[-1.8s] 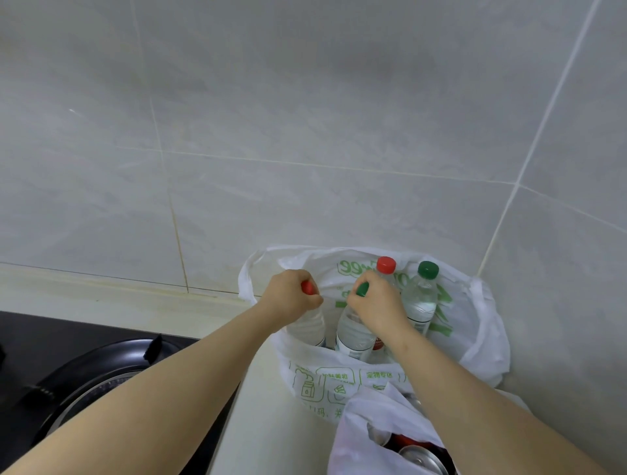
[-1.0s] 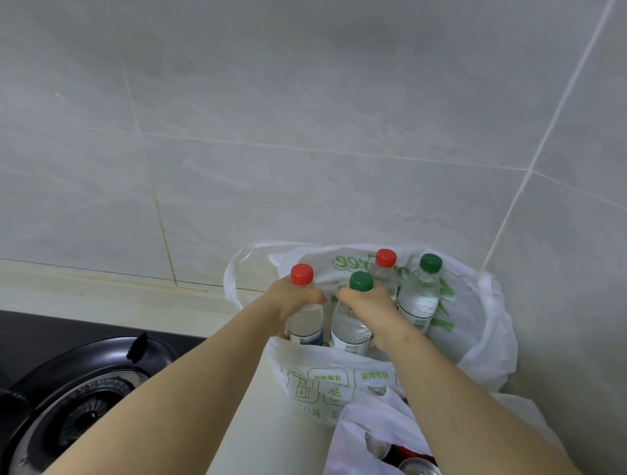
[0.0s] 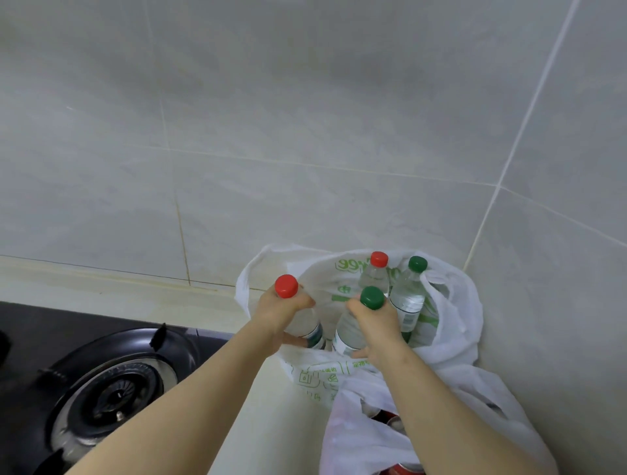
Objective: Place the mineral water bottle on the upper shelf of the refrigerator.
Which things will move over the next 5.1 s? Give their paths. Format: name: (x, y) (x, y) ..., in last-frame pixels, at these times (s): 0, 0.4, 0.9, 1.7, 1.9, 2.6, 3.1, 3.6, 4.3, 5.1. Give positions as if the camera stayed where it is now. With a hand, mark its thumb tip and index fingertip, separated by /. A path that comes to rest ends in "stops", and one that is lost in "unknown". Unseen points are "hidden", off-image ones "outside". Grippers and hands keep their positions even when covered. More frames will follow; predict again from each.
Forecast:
red-capped water bottle: (302, 319) (274, 300) outside hidden hidden hidden hidden hidden hidden hidden
green-capped water bottle: (355, 326) (354, 312) (168, 468) hidden hidden hidden hidden hidden hidden hidden
left hand: (316, 302)/(309, 291) (285, 274)/(274, 257) outside unknown
right hand: (347, 303)/(350, 299) (354, 274)/(360, 265) (173, 398)/(178, 384) unknown

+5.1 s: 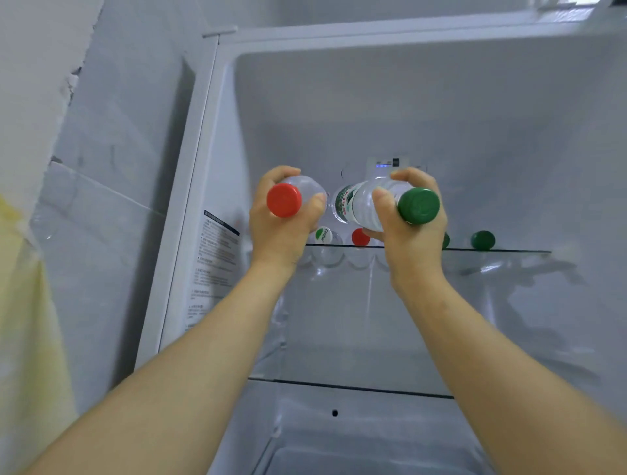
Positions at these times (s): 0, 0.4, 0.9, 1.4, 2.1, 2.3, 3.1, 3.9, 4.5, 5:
red-capped water bottle: (302, 197) (311, 201) (311, 211) (313, 216) (317, 217) (316, 215) (316, 219) (316, 220) (312, 229) (312, 229)
green-capped water bottle: (374, 204) (356, 205) (348, 213) (345, 215) (346, 217) (346, 217) (347, 221) (348, 222) (352, 229) (352, 229)
left hand: (323, 195)/(303, 170) (330, 195)/(317, 178) (323, 201)/(314, 188) (327, 216)/(321, 200) (315, 211)/(314, 200) (316, 202)/(314, 207) (302, 206)/(310, 204) (306, 211)/(310, 211) (320, 291)/(320, 289) outside
right hand: (373, 189)/(390, 175) (352, 188)/(359, 176) (338, 200)/(343, 186) (329, 208)/(337, 192) (344, 207)/(346, 196) (353, 213)/(347, 201) (366, 211)/(351, 204) (359, 219)/(357, 203) (357, 290)/(362, 270) outside

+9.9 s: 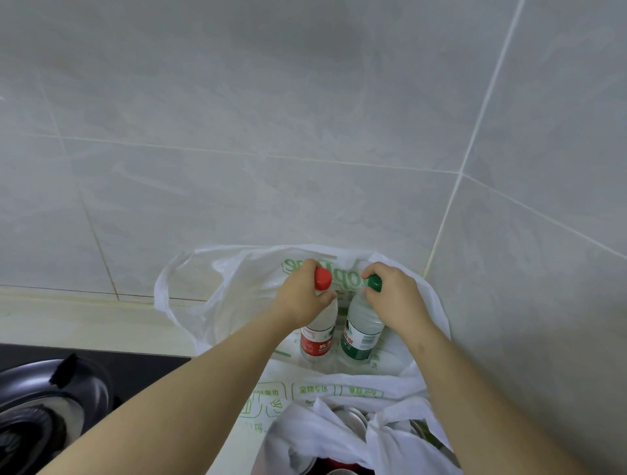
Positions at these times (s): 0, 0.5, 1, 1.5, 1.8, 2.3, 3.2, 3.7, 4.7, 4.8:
red-capped water bottle: (319, 317) (306, 324) (285, 324) (287, 325) (284, 327) (272, 297) hidden hidden hidden hidden
green-capped water bottle: (363, 321) (360, 327) (339, 329) (341, 329) (341, 330) (341, 306) hidden hidden hidden hidden
left hand: (337, 290)/(323, 274) (321, 294)/(313, 292) (308, 293)/(297, 292) (316, 311)/(308, 294) (309, 314)/(301, 295) (289, 276)/(277, 255) unknown
right hand: (365, 286)/(361, 275) (347, 291)/(366, 292) (327, 286)/(337, 281) (321, 297)/(327, 297) (321, 302)/(331, 297) (334, 266)/(345, 261) unknown

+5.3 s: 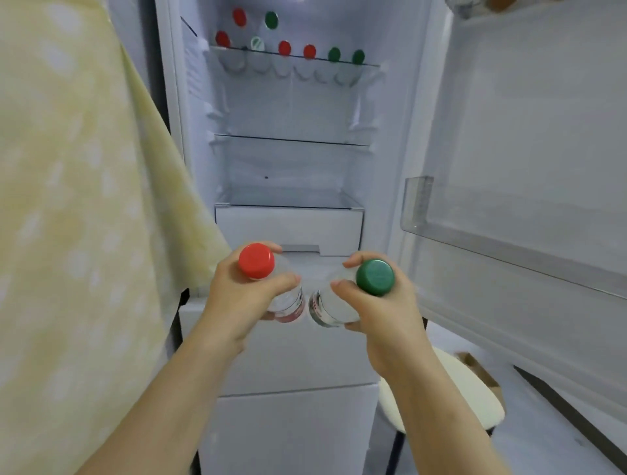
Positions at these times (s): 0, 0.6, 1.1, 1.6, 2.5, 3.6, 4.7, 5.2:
red-capped water bottle: (279, 289) (285, 133) (266, 56) (277, 14) (302, 31) (300, 38) stops
green-capped water bottle: (341, 296) (349, 134) (318, 63) (320, 26) (325, 32) (324, 35) (318, 40) (316, 41)
left hand: (299, 274)/(286, 249) (286, 127)/(274, 108) (278, 54)/(256, 35) (292, 11)/outside (312, 32)/(300, 5) (293, 33)/(301, 8) (288, 39)/(287, 15) (281, 38)/(280, 22)
right hand: (332, 283)/(345, 268) (343, 135)/(359, 122) (319, 66)/(330, 54) (319, 21)/(329, 14) (327, 22)/(329, 10) (324, 22)/(337, 16) (334, 36)/(327, 30) (313, 51)/(317, 39)

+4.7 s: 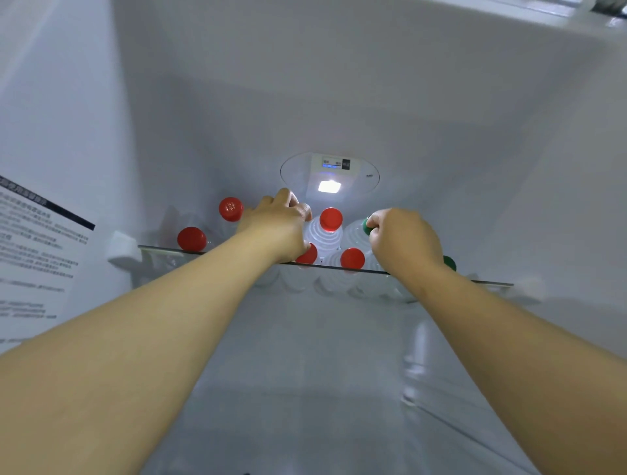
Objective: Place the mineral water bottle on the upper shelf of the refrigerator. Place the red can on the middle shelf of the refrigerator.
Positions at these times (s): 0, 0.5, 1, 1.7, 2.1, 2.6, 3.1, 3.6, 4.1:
left hand: (310, 237)/(309, 205) (299, 233)/(299, 210) (334, 447)/(331, 397) unknown
right hand: (392, 232)/(376, 226) (364, 254)/(369, 235) (402, 473)/(402, 422) unknown

